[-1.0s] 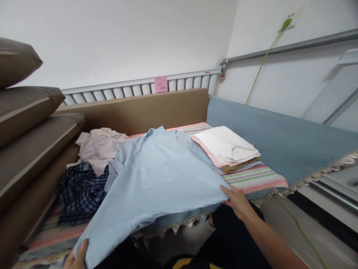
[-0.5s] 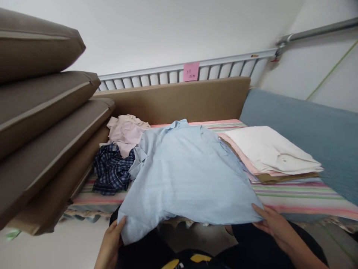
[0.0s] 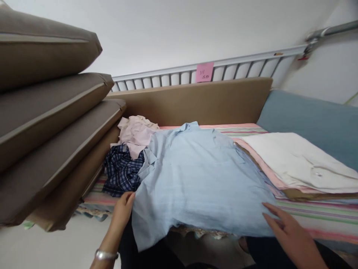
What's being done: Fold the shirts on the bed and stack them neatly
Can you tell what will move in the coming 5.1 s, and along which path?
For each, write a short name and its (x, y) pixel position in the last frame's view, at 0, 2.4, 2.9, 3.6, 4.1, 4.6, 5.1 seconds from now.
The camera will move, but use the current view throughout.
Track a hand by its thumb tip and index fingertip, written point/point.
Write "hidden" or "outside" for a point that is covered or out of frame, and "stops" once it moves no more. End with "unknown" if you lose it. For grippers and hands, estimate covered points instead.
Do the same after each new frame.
light blue collared shirt: (199, 178) (197, 180) (194, 177) (198, 174) (193, 171) (195, 168) (198, 171)
left hand: (138, 193)/(139, 193) (129, 165)/(129, 162) (136, 239)/(131, 229) (143, 179)/(142, 178) (152, 194)/(147, 190) (142, 194)/(140, 192) (154, 191)/(151, 193)

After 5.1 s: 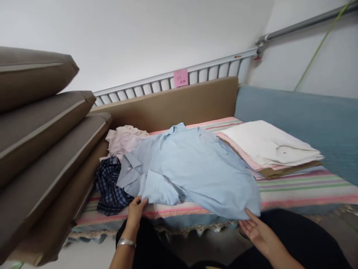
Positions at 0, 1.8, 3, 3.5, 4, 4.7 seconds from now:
light blue collared shirt: (187, 169) (177, 167) (181, 159) (177, 163) (180, 161) (180, 169)
left hand: (149, 197)/(147, 200) (122, 179)/(127, 180) (144, 148)/(144, 149) unknown
right hand: (242, 211)/(245, 209) (237, 160)/(237, 163) (219, 150)/(218, 151) (243, 180)/(234, 173) (243, 174)/(237, 175) (212, 179)/(208, 179)

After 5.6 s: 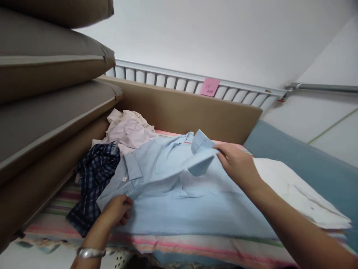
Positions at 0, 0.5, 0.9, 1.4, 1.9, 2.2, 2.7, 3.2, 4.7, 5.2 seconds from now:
light blue collared shirt: (182, 191) (180, 189) (174, 182) (171, 177) (173, 182) (177, 186) (176, 183) (174, 182) (182, 185) (188, 190)
left hand: (129, 206)/(132, 204) (142, 197)/(139, 205) (158, 203)/(157, 206) unknown
right hand: (218, 153)/(212, 151) (236, 208)/(234, 209) (225, 206)/(218, 200) (219, 209)/(216, 201) (245, 205)/(242, 203) (238, 198)/(240, 187) (231, 188)/(232, 187) (233, 186)/(233, 185) (249, 204)/(244, 196) (217, 202)/(214, 192)

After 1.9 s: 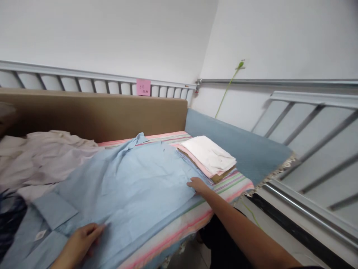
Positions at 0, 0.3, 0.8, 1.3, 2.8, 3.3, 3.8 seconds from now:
light blue collared shirt: (128, 196) (134, 197) (134, 194) (130, 195) (139, 194) (146, 194) (139, 195)
left hand: (106, 225)/(99, 237) (99, 226)/(97, 226) (115, 216)/(108, 222) (108, 216)/(101, 216) (115, 226)/(115, 231) (94, 242)/(88, 251) (101, 220)/(99, 226)
right hand: (188, 182)/(187, 181) (184, 179)/(184, 169) (178, 173)/(180, 171) (179, 171)/(179, 169) (191, 180)/(188, 175) (172, 191)/(169, 183) (169, 191)/(167, 183)

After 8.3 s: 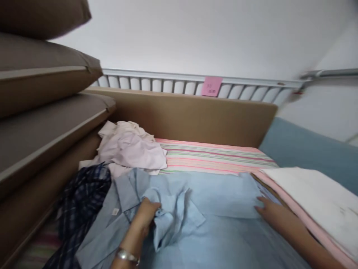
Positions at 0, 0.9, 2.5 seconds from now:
light blue collared shirt: (190, 223) (179, 219) (199, 224)
left hand: (159, 204)/(158, 196) (145, 215)/(152, 212) (132, 165)/(125, 168)
right hand: (250, 204)/(246, 200) (132, 166)/(132, 166) (233, 182)/(234, 175)

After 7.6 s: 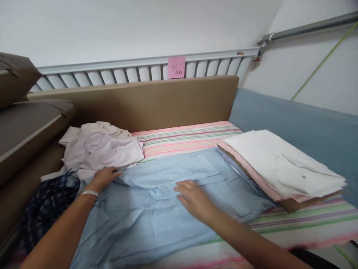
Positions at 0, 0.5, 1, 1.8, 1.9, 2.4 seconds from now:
left hand: (121, 172)/(118, 171) (119, 172)/(115, 171) (114, 170)/(114, 174) (163, 207)/(167, 210) (164, 206)/(167, 207) (166, 212)/(162, 192)
right hand: (181, 194)/(174, 189) (156, 191)/(155, 192) (170, 181)/(167, 178) (202, 150)/(204, 151) (201, 155)/(205, 153) (175, 179)/(174, 170)

